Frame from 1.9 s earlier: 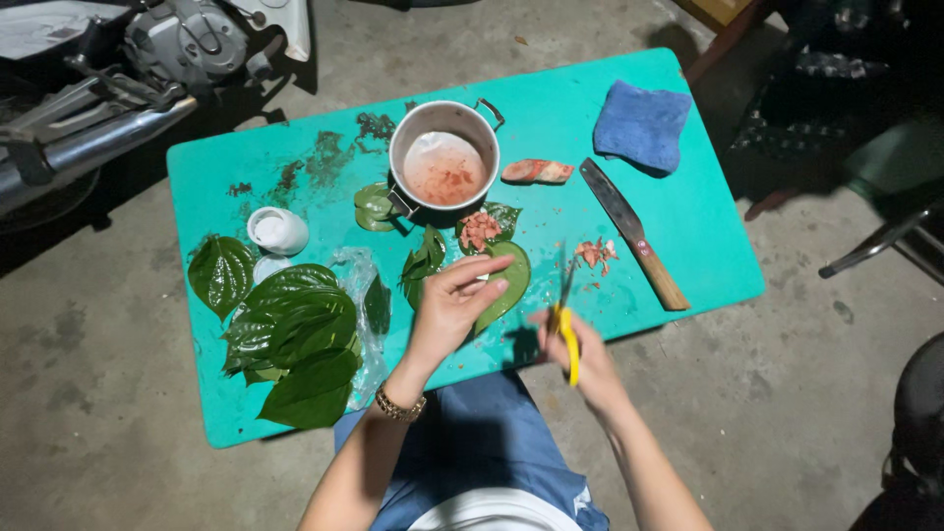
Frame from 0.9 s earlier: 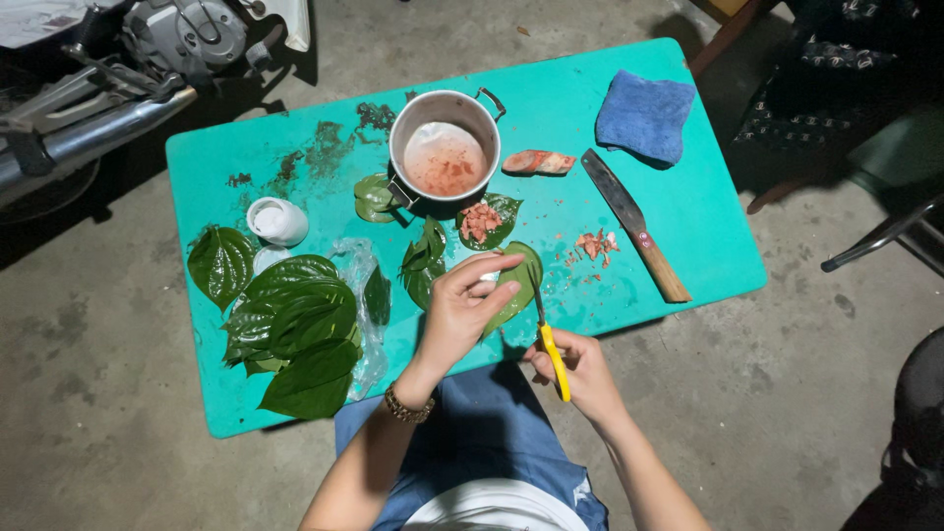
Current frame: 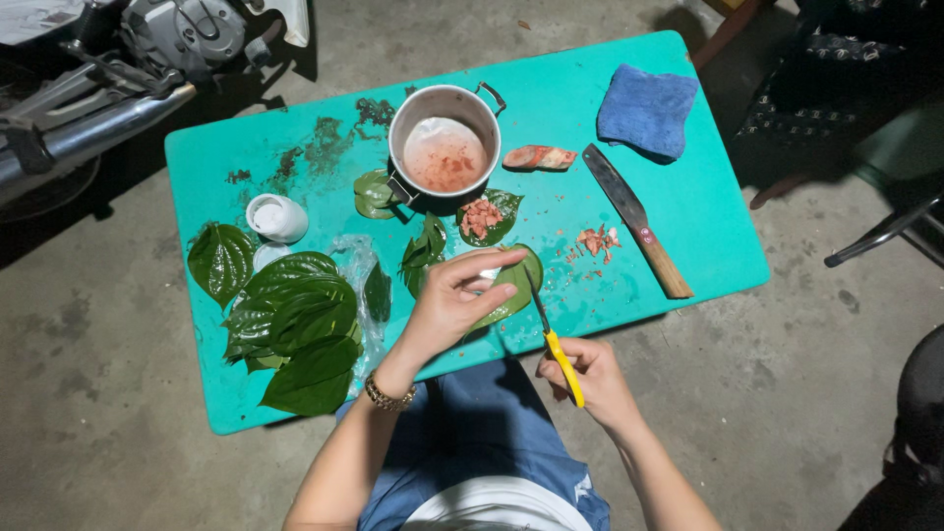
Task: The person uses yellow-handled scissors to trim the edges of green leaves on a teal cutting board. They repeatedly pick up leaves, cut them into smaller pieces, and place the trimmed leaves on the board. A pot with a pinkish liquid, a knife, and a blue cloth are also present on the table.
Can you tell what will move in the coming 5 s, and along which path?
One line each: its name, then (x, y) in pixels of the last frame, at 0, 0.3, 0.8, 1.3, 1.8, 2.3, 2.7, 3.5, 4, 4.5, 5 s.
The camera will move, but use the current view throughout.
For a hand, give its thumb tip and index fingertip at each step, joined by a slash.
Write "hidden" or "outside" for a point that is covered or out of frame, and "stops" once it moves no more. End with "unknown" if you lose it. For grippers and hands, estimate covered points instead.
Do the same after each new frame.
yellow-handled scissors: (552, 339) (553, 341) (540, 352) (531, 346) (532, 345) (532, 344) (530, 345) (582, 302) (578, 282) stops
green betel leaf: (513, 285) (512, 285) (507, 275) (503, 275) (511, 280) (505, 276) (509, 285) (503, 287) (496, 299) (497, 297) (504, 305)
left hand: (511, 291)/(519, 254) (509, 294)/(521, 258) (504, 283)/(498, 231) (506, 287)/(493, 233) (509, 301)/(500, 243) (505, 299)/(493, 238) (507, 311)/(494, 245) (496, 309)/(488, 249) (477, 310)/(489, 267) (472, 310)/(493, 284) (483, 324)/(501, 289)
right hand: (542, 368)/(543, 374) (544, 372)/(547, 380) (531, 383)/(522, 375) (519, 377)/(515, 366) (521, 371)/(516, 365) (522, 371)/(515, 367) (519, 371)/(511, 355) (549, 334)/(545, 319) (527, 306)/(535, 284) stops

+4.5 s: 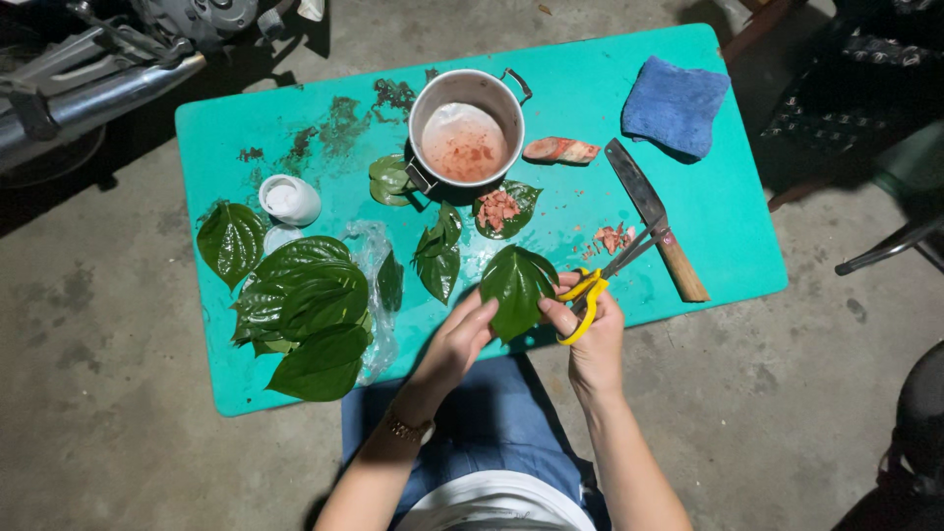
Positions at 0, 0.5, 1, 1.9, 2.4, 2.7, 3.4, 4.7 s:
yellow-handled scissors: (597, 280) (600, 280) (579, 297) (589, 288) (577, 280) (584, 279) (637, 281) (552, 290)
green betel leaf: (516, 291) (523, 299) (499, 292) (494, 280) (510, 303) (499, 293) (584, 289) (590, 209)
left hand: (490, 303)/(511, 277) (502, 317)/(522, 282) (499, 302)/(500, 272) (491, 305)/(478, 273) (504, 324)/(492, 274) (495, 310)/(482, 267) (492, 352)/(495, 321) (298, 303)/(293, 281)
right hand: (545, 301)/(554, 280) (542, 304)/(555, 282) (521, 323)/(535, 293) (545, 306)/(544, 287) (534, 311)/(528, 283) (546, 303)/(539, 287) (597, 300)/(606, 285) (525, 314)/(524, 299)

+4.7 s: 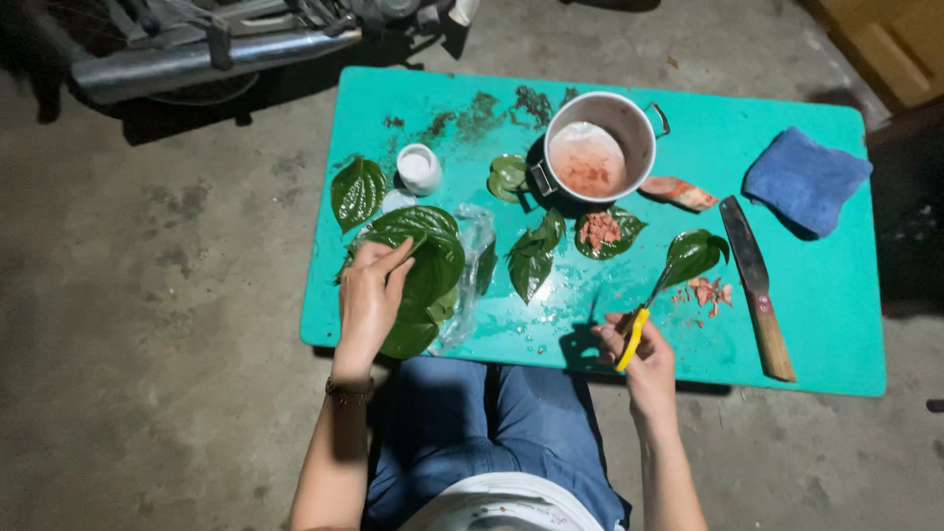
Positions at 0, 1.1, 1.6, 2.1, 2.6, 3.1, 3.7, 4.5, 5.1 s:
yellow-handled scissors: (642, 316) (657, 343) (659, 365) (713, 331) (705, 316) (634, 364) (637, 368) (638, 383) (624, 385)
green betel leaf: (420, 263) (593, 323) (646, 333) (641, 341) (632, 320) (635, 311) (641, 314) (642, 318) (645, 306)
left hand: (409, 260)/(410, 239) (593, 318)/(601, 307) (644, 329)/(648, 318) (647, 333)/(645, 308) (611, 328)/(631, 299) (619, 321)/(631, 283) (620, 325)/(640, 290) (617, 326)/(655, 291) (624, 325)/(643, 267)
right hand: (609, 331)/(610, 317) (630, 360)/(623, 345) (646, 382)/(638, 392) (656, 340)/(671, 322) (672, 330)/(655, 313) (622, 385)/(601, 373) (630, 389)/(608, 391) (629, 403)/(615, 416) (613, 413)/(599, 400)

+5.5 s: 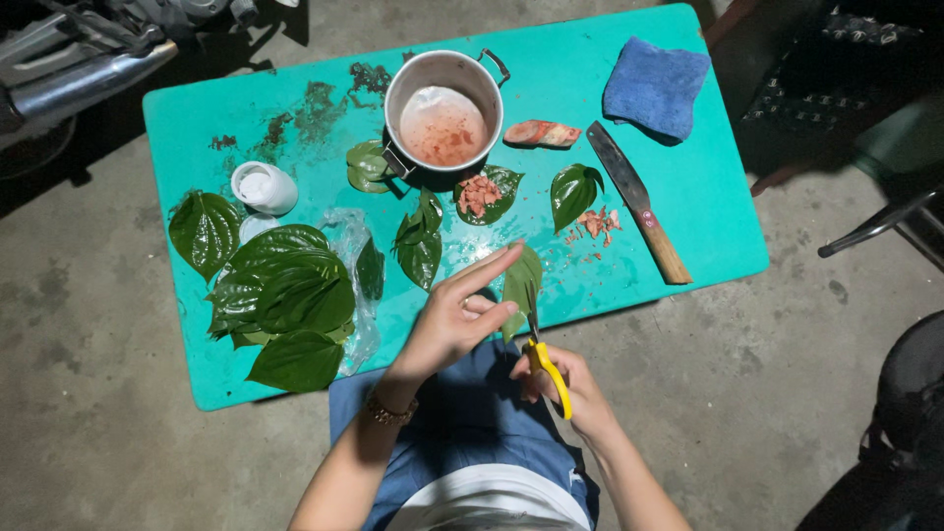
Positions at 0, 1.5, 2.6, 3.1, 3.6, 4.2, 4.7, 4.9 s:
yellow-handled scissors: (537, 350) (533, 352) (529, 352) (530, 351) (579, 290) (565, 274) (555, 270) (538, 269)
green betel leaf: (521, 285) (516, 289) (513, 287) (511, 286) (510, 296) (482, 278) (508, 293) (497, 295)
left hand: (512, 309)/(518, 247) (504, 312)/(515, 250) (502, 312)/(510, 250) (500, 311)/(508, 249) (490, 301)/(498, 243) (468, 291)/(494, 268) (454, 299)/(481, 285) (466, 302)/(487, 285)
right hand: (532, 378)/(521, 373) (529, 387)/(520, 383) (526, 383)/(513, 378) (528, 386)/(524, 386) (540, 322)/(540, 304) (513, 301)/(529, 272) (508, 303)/(517, 276) (498, 302)/(503, 277)

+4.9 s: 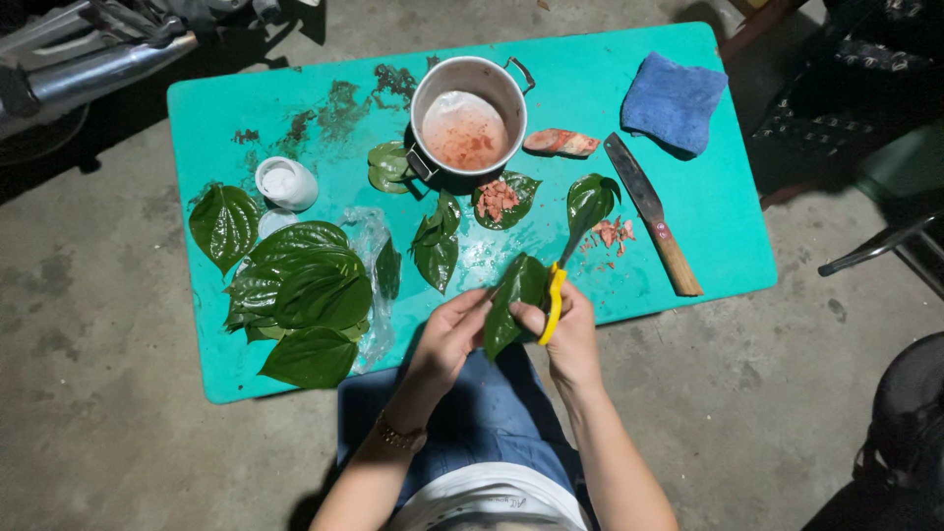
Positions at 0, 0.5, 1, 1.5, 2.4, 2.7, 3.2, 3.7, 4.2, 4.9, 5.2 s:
yellow-handled scissors: (558, 276) (552, 276) (557, 279) (559, 277) (565, 285) (562, 280) (566, 275) (561, 270) (561, 270) (565, 280) (575, 286)
green betel leaf: (515, 299) (502, 293) (497, 292) (513, 290) (498, 303) (510, 299) (523, 288) (504, 283) (504, 284) (502, 288) (489, 310)
left hand: (484, 304)/(505, 289) (489, 305)/(493, 287) (491, 311)/(478, 278) (489, 325)/(482, 283) (490, 319)/(477, 279) (491, 316)/(481, 299) (510, 326)/(501, 294) (501, 316)/(497, 294) (503, 319)/(497, 290) (503, 319)/(502, 301) (488, 316)/(485, 302)

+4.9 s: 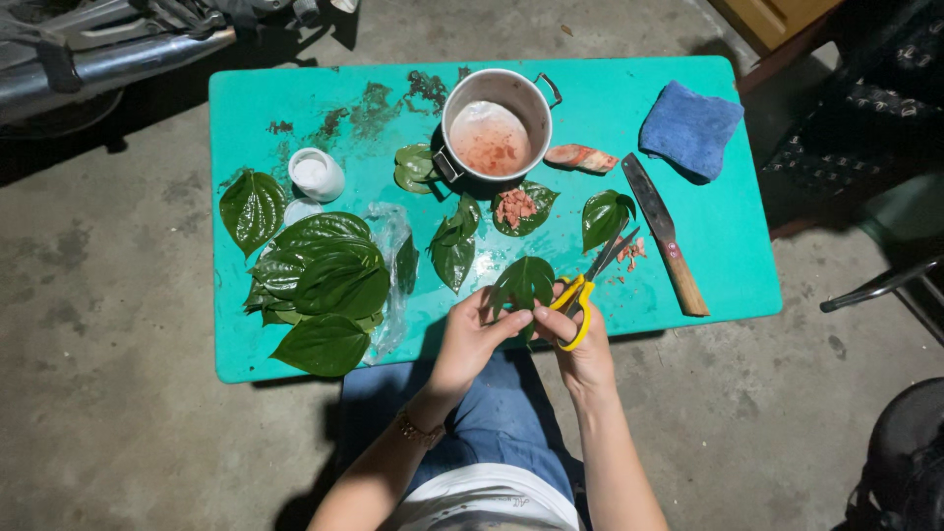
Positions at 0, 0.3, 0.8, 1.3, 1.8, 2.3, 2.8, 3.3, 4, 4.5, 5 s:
yellow-handled scissors: (586, 283) (594, 290) (581, 299) (575, 304) (583, 300) (588, 287) (588, 286) (587, 287) (578, 290) (595, 286) (551, 262)
green betel leaf: (524, 288) (511, 307) (517, 323) (509, 324) (510, 323) (507, 294) (515, 293) (515, 292) (519, 292) (522, 301) (492, 292)
left hand: (524, 317)/(524, 300) (510, 314)/(509, 299) (486, 320)/(502, 304) (484, 319)/(495, 304) (477, 322)/(496, 302) (473, 302)/(480, 293) (484, 308)/(493, 300) (486, 305)/(493, 301) (493, 306)/(500, 302) (494, 318)/(500, 310) (400, 325)/(394, 304)
right hand: (541, 309)/(549, 287) (548, 310)/(552, 291) (540, 324)/(548, 306) (533, 332)/(542, 309) (543, 329)/(540, 308) (558, 312)/(544, 300) (550, 313)/(544, 299) (552, 314)/(544, 303) (537, 318)/(536, 299) (547, 308)/(552, 288) (525, 289)/(531, 274)

